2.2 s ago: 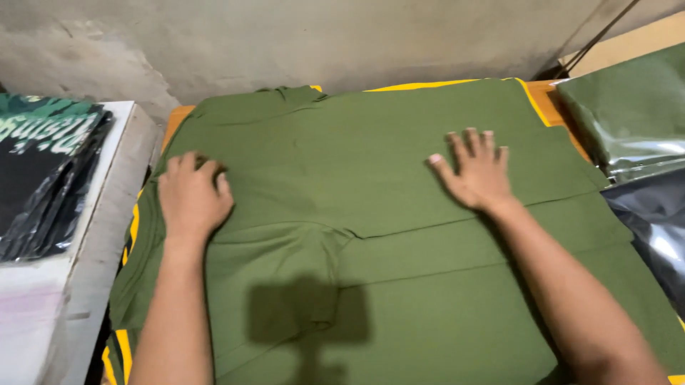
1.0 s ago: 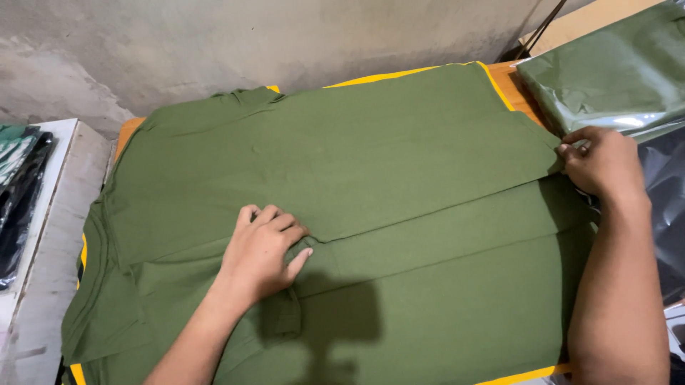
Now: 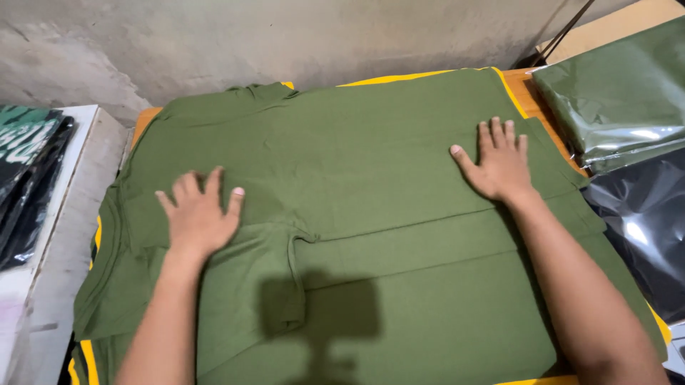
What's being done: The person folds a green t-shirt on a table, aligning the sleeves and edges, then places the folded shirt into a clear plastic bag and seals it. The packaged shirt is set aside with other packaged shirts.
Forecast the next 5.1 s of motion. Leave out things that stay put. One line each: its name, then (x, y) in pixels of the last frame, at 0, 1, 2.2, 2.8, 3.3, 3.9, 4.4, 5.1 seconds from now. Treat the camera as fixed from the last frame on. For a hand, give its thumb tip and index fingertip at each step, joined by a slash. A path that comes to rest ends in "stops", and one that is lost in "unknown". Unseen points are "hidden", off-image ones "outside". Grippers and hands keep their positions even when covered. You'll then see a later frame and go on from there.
left hand: (239, 193)/(217, 177) (140, 192)/(129, 170) (234, 202)/(225, 175) (255, 214)/(246, 180) (257, 215)/(247, 180) (256, 218)/(246, 181) (224, 318)/(222, 289) outside/(224, 371)
right hand: (454, 148)/(482, 126) (333, 229)/(325, 214) (275, 344)/(245, 331) (289, 318)/(293, 312) (349, 321)/(326, 314) (303, 313)/(313, 309) (320, 309)/(300, 314) (314, 302)/(309, 316)

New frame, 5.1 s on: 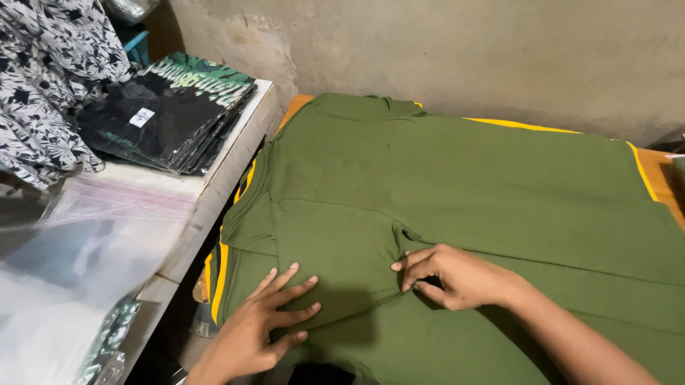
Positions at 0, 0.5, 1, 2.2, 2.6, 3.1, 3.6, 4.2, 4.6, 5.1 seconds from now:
olive green t-shirt: (423, 227) (427, 240) (432, 227) (438, 235) (438, 231) (440, 235) (442, 224) (430, 225) stops
left hand: (306, 334)/(321, 311) (292, 321)/(309, 313) (288, 164)/(291, 164) (371, 215)/(374, 192) (407, 233)/(413, 231) (385, 230)/(409, 234) (500, 207)/(498, 189) (500, 247)/(490, 213) (490, 291)/(497, 245) (488, 314)/(490, 259)
right hand: (415, 283)/(405, 294) (414, 286)/(405, 295) (402, 182)/(397, 175) (468, 253)/(470, 224) (658, 281)/(645, 261) outside/(677, 273) (529, 214)/(549, 194) (616, 196)/(629, 183) (637, 203)/(645, 203) (661, 213)/(676, 220)

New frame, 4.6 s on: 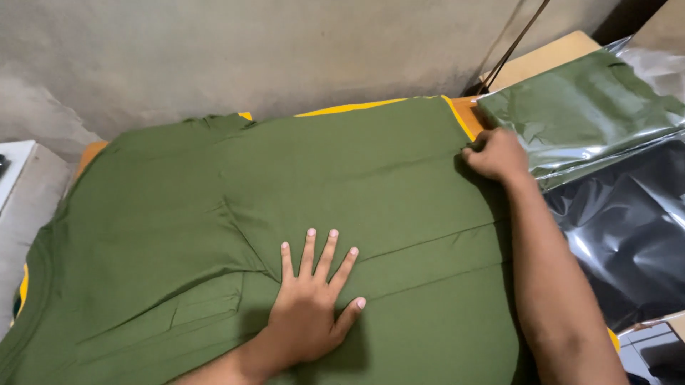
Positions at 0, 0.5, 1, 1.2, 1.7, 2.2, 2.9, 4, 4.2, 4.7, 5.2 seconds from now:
olive green t-shirt: (294, 246) (292, 251) (288, 254) (265, 258) (234, 269) (233, 269) (230, 269) (235, 269) (235, 270) (235, 270) (240, 266)
left hand: (364, 304)/(355, 251) (370, 328)/(353, 270) (368, 351)/(363, 280) (330, 242)/(324, 214) (309, 214)/(297, 211) (281, 228)/(265, 206) (258, 245)/(241, 188) (311, 230)/(292, 202) (311, 229)/(292, 201) (309, 229)/(292, 201) (278, 208)/(273, 183)
right hand: (466, 153)/(473, 150) (479, 161)/(494, 161) (483, 173)/(478, 153) (409, 185)/(406, 163) (305, 234)/(300, 207) (317, 224)/(318, 189) (294, 244)/(299, 197) (353, 258)/(372, 217) (349, 240)/(369, 201) (351, 199)/(369, 170) (374, 207)/(394, 207)

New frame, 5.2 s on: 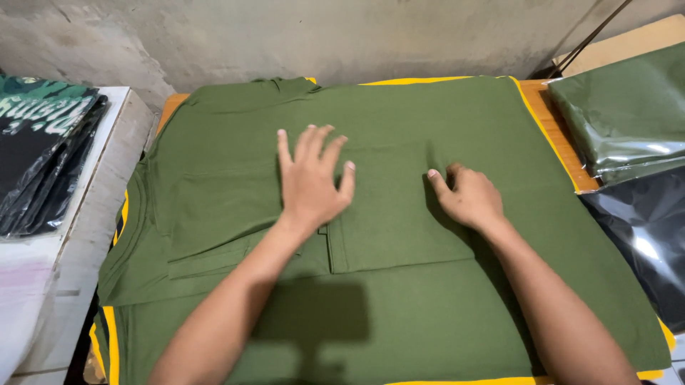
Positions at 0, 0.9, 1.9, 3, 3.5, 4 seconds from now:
olive green t-shirt: (298, 219) (384, 199) (391, 200) (392, 201) stops
left hand: (346, 166)/(342, 142) (230, 160)/(218, 148) (239, 165)/(244, 156) (319, 176)/(326, 165) (364, 223)/(372, 188) (279, 153)/(273, 145)
right hand: (432, 177)/(448, 180) (513, 151)/(524, 150) (277, 237)/(274, 222) (306, 231)/(313, 232) (512, 161)/(528, 159) (521, 137)/(505, 119)

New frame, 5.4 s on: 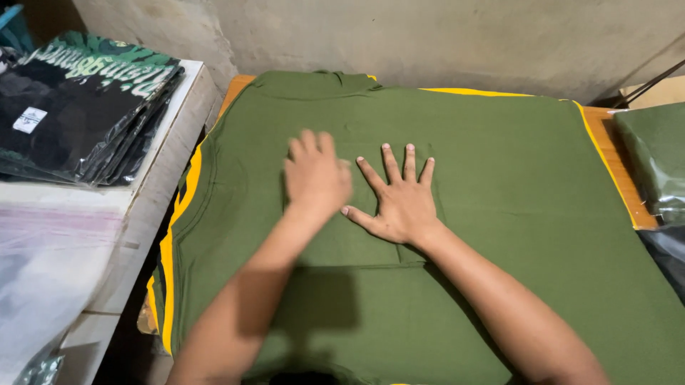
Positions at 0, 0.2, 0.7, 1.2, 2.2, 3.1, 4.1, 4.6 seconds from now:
olive green t-shirt: (362, 205) (364, 208) (367, 206) (367, 207) (363, 206) (463, 206) (417, 197) (414, 198)
left hand: (340, 168)/(319, 142) (364, 174)/(342, 157) (370, 191)/(342, 159) (379, 262)/(379, 194) (370, 292)/(355, 239) (422, 160)/(392, 164) (345, 254)/(339, 228) (105, 305)/(57, 306)
right hand: (348, 211)/(362, 164) (359, 210)/(369, 160) (377, 235)/(387, 171) (386, 248)/(403, 174) (424, 197)/(440, 182) (504, 213)/(511, 180) (471, 198)/(473, 198) (471, 199)/(478, 207)

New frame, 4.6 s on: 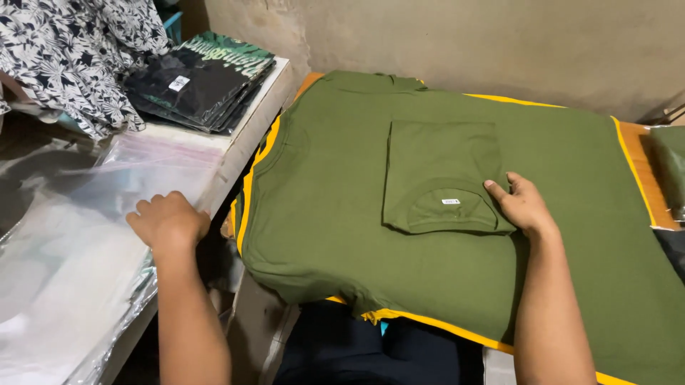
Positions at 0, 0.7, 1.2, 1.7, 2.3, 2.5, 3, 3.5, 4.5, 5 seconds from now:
olive green t-shirt: (444, 178) (445, 178) (446, 178) (480, 200) (517, 234) (517, 234) (522, 231) (517, 229) (483, 224) (429, 253)
clear plastic bag: hidden (128, 200) (159, 178) (376, 134) (407, 155) (399, 143) stops
left hand: (206, 211)/(177, 206) (220, 206)/(197, 188) (241, 173)/(243, 164) (409, 179)/(427, 173) (335, 175)/(345, 182) (328, 179)/(341, 174) (494, 233)/(459, 198) (493, 200)/(490, 178) (470, 172)/(455, 146) (409, 177)/(405, 159)
right hand: (494, 181)/(501, 190) (487, 179)/(496, 187) (497, 183)/(505, 179) (534, 209)/(550, 204) (577, 270)/(585, 268) (583, 262)/(583, 266) (581, 236)/(590, 233) (572, 221)/(590, 205) (483, 214)/(491, 173) (431, 250)/(429, 203)

